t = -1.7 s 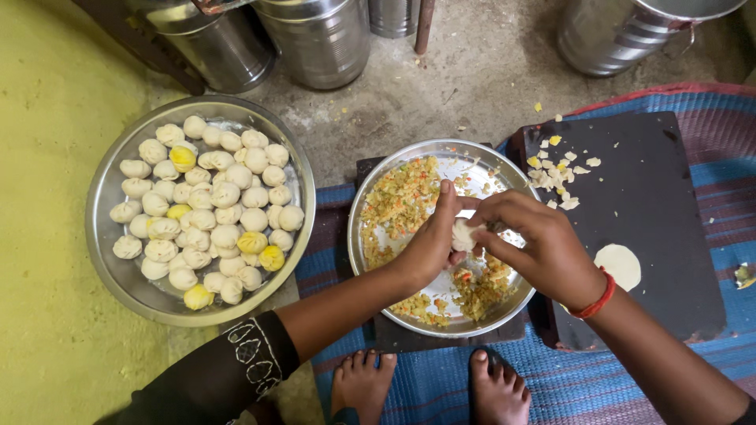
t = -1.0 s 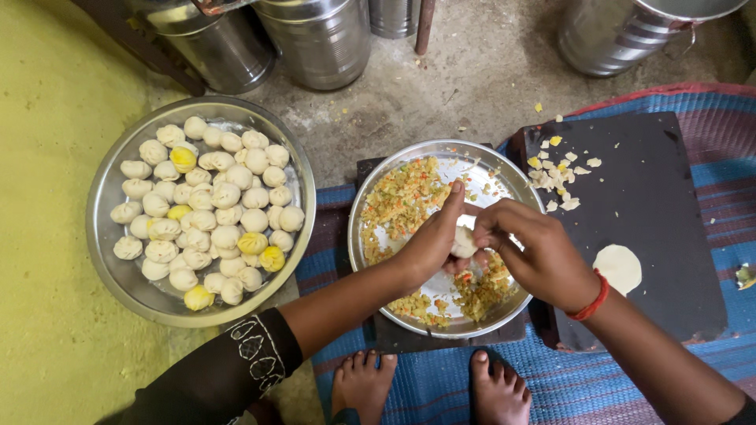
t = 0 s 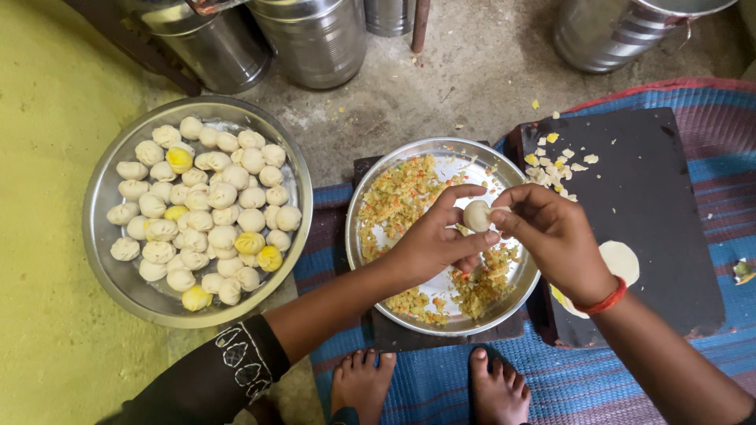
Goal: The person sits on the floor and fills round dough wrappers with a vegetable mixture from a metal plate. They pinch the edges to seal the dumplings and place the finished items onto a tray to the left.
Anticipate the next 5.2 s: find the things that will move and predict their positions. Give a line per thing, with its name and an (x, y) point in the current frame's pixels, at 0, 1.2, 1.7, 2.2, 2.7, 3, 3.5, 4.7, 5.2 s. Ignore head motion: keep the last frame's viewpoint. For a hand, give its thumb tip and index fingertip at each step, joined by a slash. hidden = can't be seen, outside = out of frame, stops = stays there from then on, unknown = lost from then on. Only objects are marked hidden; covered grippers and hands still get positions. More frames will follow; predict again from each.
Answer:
white dumpling: (476, 216) (469, 242) (459, 229) (463, 226) (472, 232) (469, 228) (463, 221) (173, 192) (173, 192)
left hand: (489, 232)/(484, 202) (470, 216)/(483, 237) (457, 212)/(476, 224) (451, 207)/(477, 221) (466, 215)/(486, 222) (459, 214)/(483, 221) (455, 199)/(489, 208) (425, 310)/(431, 288) (413, 308)/(419, 290)
right hand: (498, 219)/(495, 206) (505, 240)/(496, 234) (537, 204)/(526, 194) (503, 223)/(505, 210) (486, 233)/(487, 215) (490, 251)/(475, 219) (534, 221)/(513, 198) (505, 209)/(501, 198) (514, 197)/(509, 190)

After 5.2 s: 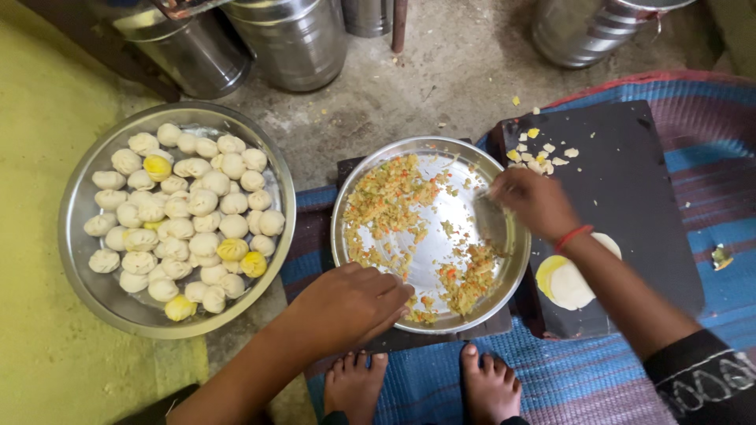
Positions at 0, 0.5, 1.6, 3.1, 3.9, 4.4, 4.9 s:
white dough wrapper / dumpling: (573, 287) (573, 287) (573, 284) (574, 283) (551, 285) (380, 234) (370, 235)
left hand: (402, 314)/(407, 295) (397, 306)/(401, 286) (396, 308)/(397, 290) (394, 310)/(395, 290) (422, 300)/(431, 298) (366, 220)/(378, 215) (368, 229)/(367, 222)
right hand: (499, 196)/(493, 189) (589, 258)/(613, 241) (567, 279)/(571, 259) (576, 279)/(585, 258) (575, 266)/(563, 259) (437, 195)/(441, 174) (434, 293)/(414, 273)

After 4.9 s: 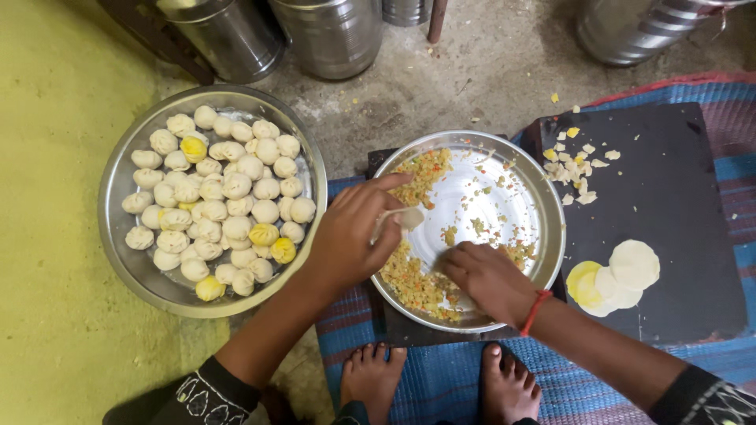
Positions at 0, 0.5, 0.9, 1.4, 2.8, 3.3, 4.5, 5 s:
white dough wrapper / dumpling: (402, 218) (394, 219) (418, 237) (444, 253) (453, 253) (453, 263) (465, 279) (462, 261)
left hand: (393, 214)/(393, 207) (377, 204)/(392, 200) (403, 220)/(417, 216) (429, 229)/(450, 234) (458, 245)/(472, 238) (467, 258)/(472, 255) (462, 275)/(471, 263) (469, 265)/(477, 245)
right hand: (452, 283)/(433, 263) (473, 273)/(451, 252) (475, 269)/(457, 255) (470, 262)/(455, 236) (488, 263)/(485, 247) (482, 270)/(484, 266) (483, 279)/(484, 264) (491, 272)/(487, 261)

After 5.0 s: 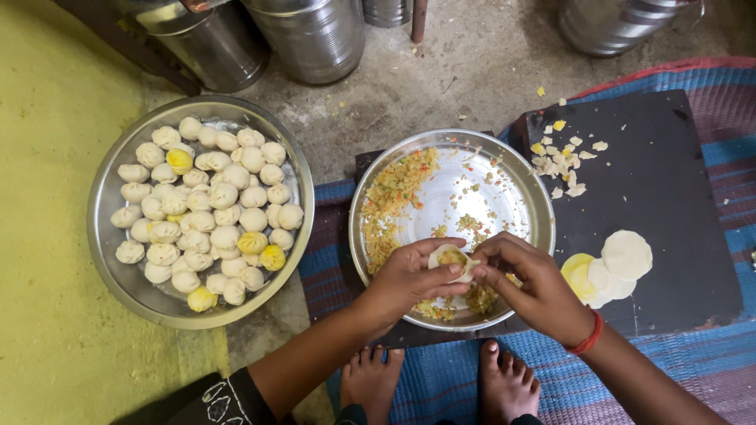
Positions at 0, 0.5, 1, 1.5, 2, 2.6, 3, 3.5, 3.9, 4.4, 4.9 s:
white dough wrapper / dumpling: (451, 264) (451, 281) (460, 281) (453, 278) (452, 275) (448, 273) (453, 274) (450, 274) (447, 273) (446, 279) (442, 278)
left hand: (457, 268)/(466, 247) (456, 276)/(463, 255) (459, 274)/(470, 267) (456, 274)/(466, 261) (454, 271)/(463, 259) (445, 263)/(457, 258) (449, 265)/(458, 255) (451, 260)/(460, 260) (432, 235)/(450, 259) (426, 229)/(465, 259) (418, 229)/(467, 244)
right hand: (480, 274)/(476, 264) (471, 280)/(469, 271) (475, 282)/(469, 266) (469, 284)/(470, 266) (468, 281)/(470, 268) (459, 279)/(460, 269) (467, 281)/(461, 267) (460, 273)/(461, 263) (452, 279)/(463, 267) (451, 285)/(453, 270) (460, 283)/(455, 270)

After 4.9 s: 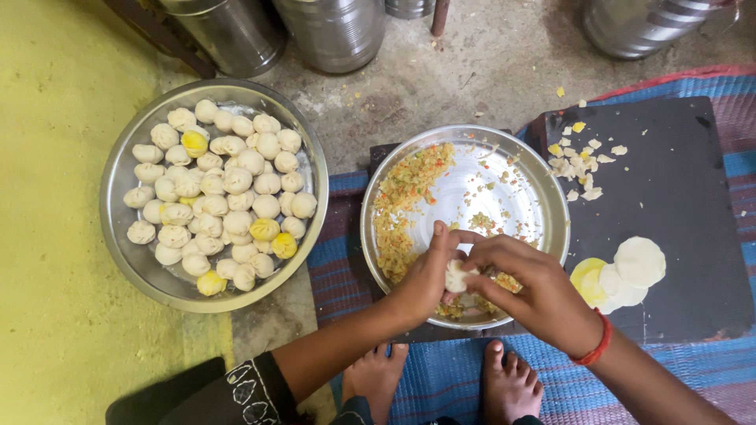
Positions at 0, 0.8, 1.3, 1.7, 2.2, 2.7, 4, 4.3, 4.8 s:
white dough wrapper / dumpling: (458, 275) (468, 266) (474, 263) (462, 260) (465, 259) (468, 264) (179, 185) (182, 190) (189, 201)
round white dough wrapper: (640, 261) (640, 261) (640, 261) (640, 261) (640, 261) (640, 261) (633, 255) (634, 256) (643, 232)
round white dough wrapper: (617, 284) (617, 284) (617, 284) (617, 284) (617, 284) (617, 284) (617, 284) (617, 284) (640, 265)
left hand: (436, 225)/(483, 243) (462, 252)/(475, 265) (473, 259)/(481, 263) (452, 238)/(470, 263) (451, 235)/(482, 255) (457, 250)/(474, 263) (195, 185)/(156, 169) (250, 177)/(223, 152) (428, 231)/(432, 212)
right hand: (477, 282)/(473, 268) (488, 267)/(486, 259) (497, 259)/(496, 252) (500, 272)/(483, 255) (589, 166)/(588, 142) (479, 289)/(471, 262) (646, 260)/(660, 263) (648, 258)/(652, 258) (677, 232)/(674, 232)

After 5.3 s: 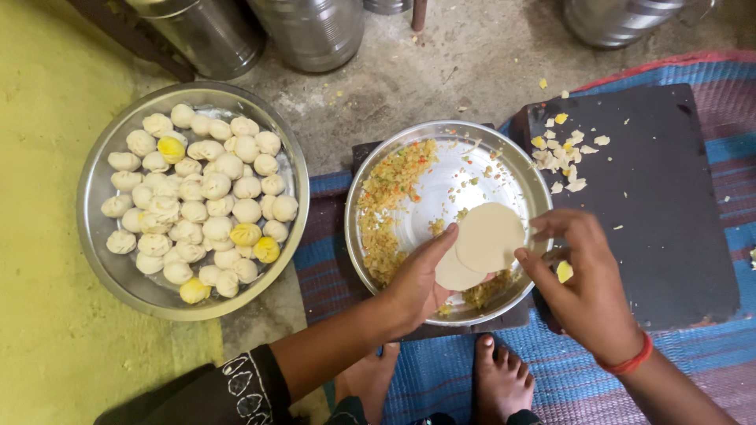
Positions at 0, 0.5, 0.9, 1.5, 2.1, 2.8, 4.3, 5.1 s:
round white dough wrapper: (490, 236) (483, 227) (485, 228) (497, 235) (511, 237) (585, 219) stops
round white dough wrapper: (455, 270) (465, 275) (468, 272) (453, 271) (440, 271) (458, 306) (589, 270) (589, 270)
round white dough wrapper: hidden hidden hidden hidden (456, 231) (486, 274) (727, 225) (396, 212)
left hand: (451, 225)/(485, 230) (452, 241)/(486, 240) (460, 242)/(481, 242) (483, 260)/(491, 226) (431, 229)/(446, 228) (465, 262)/(479, 258) (516, 242)/(515, 234) (383, 190)/(407, 188)
right hand: (521, 255)/(533, 228) (480, 265)/(487, 250) (491, 253)/(483, 250) (500, 255)/(491, 248) (542, 250)/(532, 241) (531, 259)/(517, 248) (481, 362)/(486, 338) (475, 298)/(481, 246)

